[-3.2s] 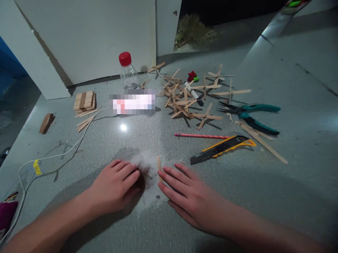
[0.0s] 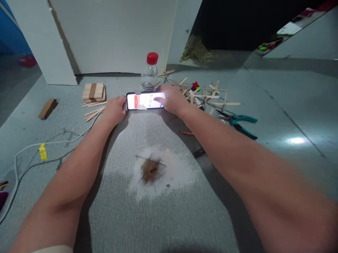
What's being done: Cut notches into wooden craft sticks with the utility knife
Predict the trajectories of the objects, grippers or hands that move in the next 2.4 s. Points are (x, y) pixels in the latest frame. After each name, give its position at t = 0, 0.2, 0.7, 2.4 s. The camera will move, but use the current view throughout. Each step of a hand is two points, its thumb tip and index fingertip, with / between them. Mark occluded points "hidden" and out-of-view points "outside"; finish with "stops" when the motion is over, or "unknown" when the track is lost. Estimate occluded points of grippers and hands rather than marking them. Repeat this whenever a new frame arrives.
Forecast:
smartphone with lit screen: (146, 101) (147, 101) (150, 92) (149, 89)
left hand: (125, 105)/(127, 106) (123, 104)/(126, 105) (124, 102)/(126, 100) (138, 112)/(139, 89)
right hand: (154, 98)/(152, 93) (155, 98)/(153, 93) (150, 87)/(148, 75) (153, 90)/(152, 84)

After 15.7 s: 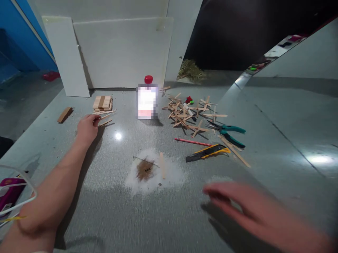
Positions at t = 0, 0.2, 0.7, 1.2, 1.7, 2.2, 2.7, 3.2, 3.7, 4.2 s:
red pencil: (194, 142) (194, 142) (192, 139) (190, 141) (177, 167) (177, 168) stops
pair of wooden craft sticks: (105, 116) (133, 133) (148, 149) (149, 149) (149, 149) (150, 152) (149, 153) (150, 153) (158, 163) (158, 162)
left hand: (103, 120)/(100, 118) (126, 134)/(129, 132) (146, 154)/(149, 156) (141, 175)/(151, 164) (148, 165)/(149, 156) (149, 162)/(150, 153) (151, 166)/(150, 152) (151, 164)/(152, 155) (155, 180)/(162, 165) (156, 176)/(162, 164)
right hand: (216, 202)/(205, 193) (193, 154)/(187, 153) (195, 146)/(191, 144) (193, 141)/(192, 143) (172, 177)/(162, 168) (174, 177)/(165, 170) (175, 177)/(166, 171) (176, 177)/(166, 171) (173, 176)/(163, 166) (172, 176)/(161, 165)

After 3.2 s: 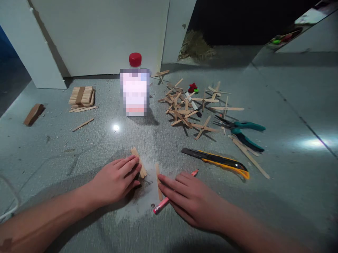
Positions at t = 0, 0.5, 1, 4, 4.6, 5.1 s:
red pencil: (175, 192) (175, 192) (175, 192) (196, 208) (183, 194) (182, 200)
single wooden craft stick: (159, 182) (154, 175) (154, 175) (159, 187) stops
pair of wooden craft sticks: (139, 163) (150, 175) (150, 174) (141, 158) stops
left hand: (139, 181)/(142, 167) (144, 201)/(154, 180) (146, 197)/(154, 179) (151, 202)/(155, 195) (153, 199)/(157, 193) (154, 195)/(157, 192)
right hand: (171, 198)/(159, 188) (167, 195)/(155, 181) (166, 195)/(153, 179) (180, 198)/(173, 193) (174, 190)/(162, 182) (174, 197)/(160, 185)

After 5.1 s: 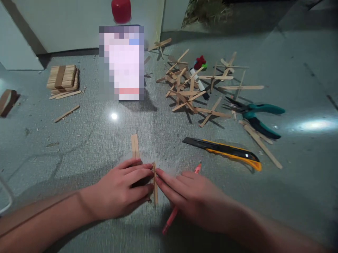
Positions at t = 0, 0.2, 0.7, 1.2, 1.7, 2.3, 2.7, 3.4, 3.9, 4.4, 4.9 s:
red pencil: (182, 199) (183, 197) (184, 199) (184, 199) (192, 207) (194, 204) (182, 202) stops
left hand: (149, 191)/(153, 188) (151, 190)/(154, 186) (152, 198)/(154, 188) stops
right hand: (171, 192)/(156, 179) (171, 191)/(156, 180) (168, 196)/(156, 186) (168, 195)/(157, 185) (180, 198)/(162, 186) (179, 193)/(170, 190) (170, 187)/(160, 184) (166, 187)/(158, 185) (169, 188)/(159, 185) stops

